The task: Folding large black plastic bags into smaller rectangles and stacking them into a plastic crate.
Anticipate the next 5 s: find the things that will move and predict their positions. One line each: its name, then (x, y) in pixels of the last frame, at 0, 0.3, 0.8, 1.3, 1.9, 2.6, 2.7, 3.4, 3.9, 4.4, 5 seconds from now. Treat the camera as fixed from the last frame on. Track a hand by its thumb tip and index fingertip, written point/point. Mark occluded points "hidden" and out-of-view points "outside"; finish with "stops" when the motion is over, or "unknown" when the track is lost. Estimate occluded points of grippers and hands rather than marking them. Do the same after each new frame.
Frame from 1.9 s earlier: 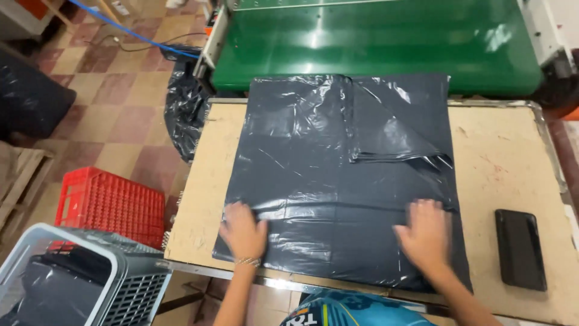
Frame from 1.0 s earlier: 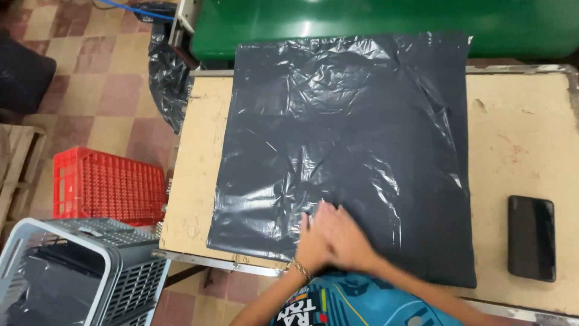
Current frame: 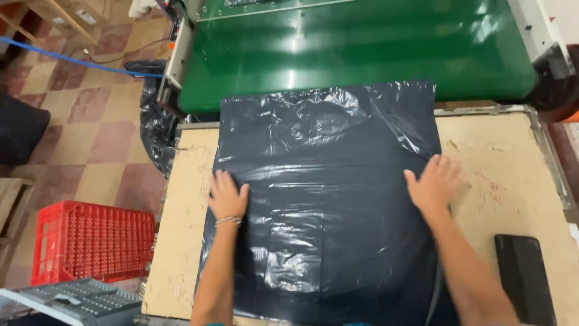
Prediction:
black plastic bag bundle: (326, 204) (326, 193) (329, 192) (334, 216) (330, 216) (321, 227) (321, 228) (318, 231) (312, 215) (315, 238) (321, 236)
left hand: (253, 185)/(237, 168) (300, 169)/(295, 147) (267, 152)/(253, 138) (269, 166)/(260, 158) (215, 173)/(208, 162) (262, 166)/(254, 149) (248, 161)/(242, 147) (237, 159)/(244, 145) (203, 168)/(199, 166) (217, 277)/(217, 265) (267, 257)/(253, 237)
right hand: (399, 172)/(423, 152) (324, 169)/(328, 145) (405, 109)/(430, 112) (439, 153)/(433, 153) (429, 178)/(423, 180) (359, 167)/(367, 147) (390, 160)/(393, 145) (424, 159)/(419, 154) (466, 177)/(461, 171) (442, 286)/(434, 274) (360, 260)/(369, 232)

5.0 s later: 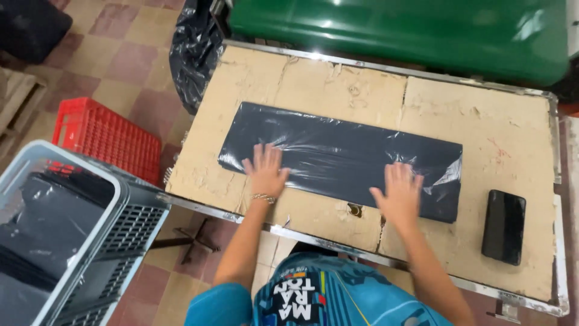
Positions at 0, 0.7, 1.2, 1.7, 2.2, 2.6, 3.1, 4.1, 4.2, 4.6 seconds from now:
black plastic bag bundle: (342, 161) (347, 156) (341, 158) (338, 175) (379, 183) (383, 181) (386, 186) (202, 195) (127, 203) outside
left hand: (288, 171)/(279, 150) (304, 137)/(295, 115) (258, 183)/(261, 165) (305, 196)/(301, 191) (323, 165)/(317, 170) (329, 160)/(319, 162) (335, 170)/(326, 163) (157, 198)/(146, 179) (85, 216)/(75, 207) outside
right hand: (372, 188)/(387, 166) (392, 146)/(408, 132) (336, 205)/(340, 183) (293, 213)/(298, 201) (366, 221)/(361, 216) (364, 226)/(371, 217) (386, 235)/(389, 233) (285, 156)/(288, 152) (220, 168)/(217, 166) (64, 206)/(58, 187)

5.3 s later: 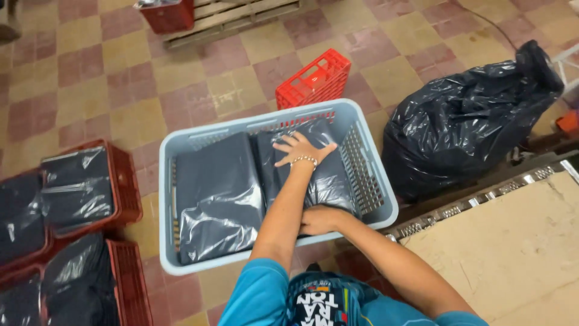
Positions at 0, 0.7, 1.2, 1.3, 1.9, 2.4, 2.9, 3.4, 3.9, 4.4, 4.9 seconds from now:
black plastic bag bundle: (306, 172) (313, 177) (376, 196) (376, 196) hidden hidden hidden hidden hidden hidden hidden
left hand: (337, 144)/(296, 135) (337, 149)/(292, 134) (376, 181)/(368, 159) (438, 233)/(438, 215) outside outside outside outside outside outside outside
right hand: (295, 233)/(304, 232) (317, 226)/(319, 224) outside outside outside outside outside outside outside outside outside

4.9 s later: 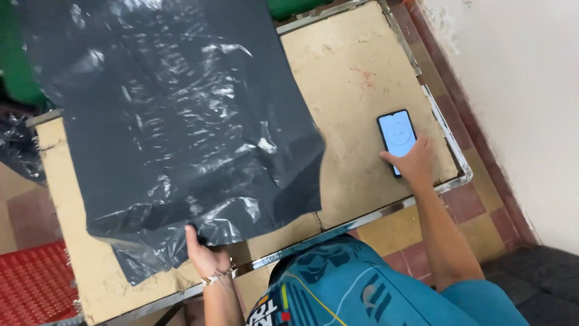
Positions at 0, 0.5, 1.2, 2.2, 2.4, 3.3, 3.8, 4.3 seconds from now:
black plastic bag bundle: (176, 122) (173, 168) (164, 182) outside (193, 209) (193, 121) (184, 145) (199, 191)
black smartphone: (400, 143) (399, 150) (396, 154) (401, 153) stops
left hand: (188, 226)/(200, 216) (193, 270)/(201, 258) (180, 277)/(192, 269) unknown
right hand: (383, 152)/(421, 135) (381, 176)/(420, 152) (365, 205)/(385, 186) outside (347, 249)/(346, 240) (322, 168)/(326, 161) (338, 168)/(347, 163) (294, 223)/(295, 206)

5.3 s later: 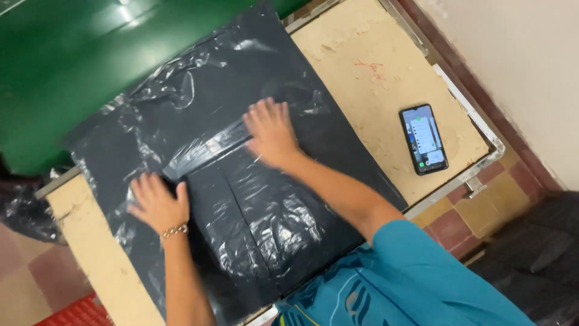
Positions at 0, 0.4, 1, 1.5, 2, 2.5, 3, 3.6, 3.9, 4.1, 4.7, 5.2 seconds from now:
black plastic bag bundle: (231, 168) (220, 148) (222, 149) (240, 181) (256, 205) (268, 194) (256, 194) (262, 189) (265, 189) (247, 179) (264, 206) (263, 210)
left hand: (185, 187)/(156, 176) (170, 168)/(141, 161) (194, 160)/(181, 148) (189, 176)/(172, 155) (150, 188)/(157, 193) (129, 224)/(126, 231) (226, 218)/(209, 190) (167, 178)/(156, 159) (124, 192)/(116, 190) (76, 215)/(75, 207) (177, 314)/(182, 311) (259, 253)/(239, 234)
right hand: (246, 147)/(248, 118) (251, 64)/(271, 36) (267, 41)/(268, 34) (295, 76)/(292, 68) (328, 125)/(331, 125) (328, 124)/(327, 121) (274, 189)/(251, 171) (259, 125)/(249, 108) (285, 86)/(283, 80) (292, 66)/(293, 63) (367, 171)/(367, 186) (252, 258)/(243, 228)

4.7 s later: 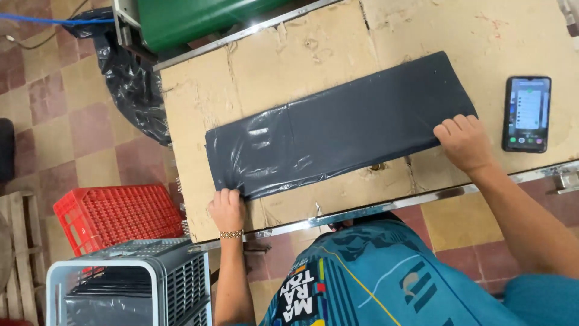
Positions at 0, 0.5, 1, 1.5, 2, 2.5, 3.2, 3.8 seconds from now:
black plastic bag bundle: (337, 127) (333, 133) (330, 136) (328, 136) (332, 139) (354, 151) (363, 146) (368, 146)
left hand: (231, 196)/(236, 195) (315, 172)/(304, 149) (284, 148)/(267, 129) (260, 142)/(234, 123) (271, 204)/(269, 200) (289, 135)/(314, 152) (317, 183)/(314, 196) (329, 171)/(321, 184)
right hand: (455, 124)/(448, 140) (311, 170)/(311, 141) (342, 126)/(355, 92) (385, 89)/(404, 61) (308, 198)/(298, 166) (362, 175)/(349, 178) (402, 182)/(393, 179) (533, 167)/(541, 154)

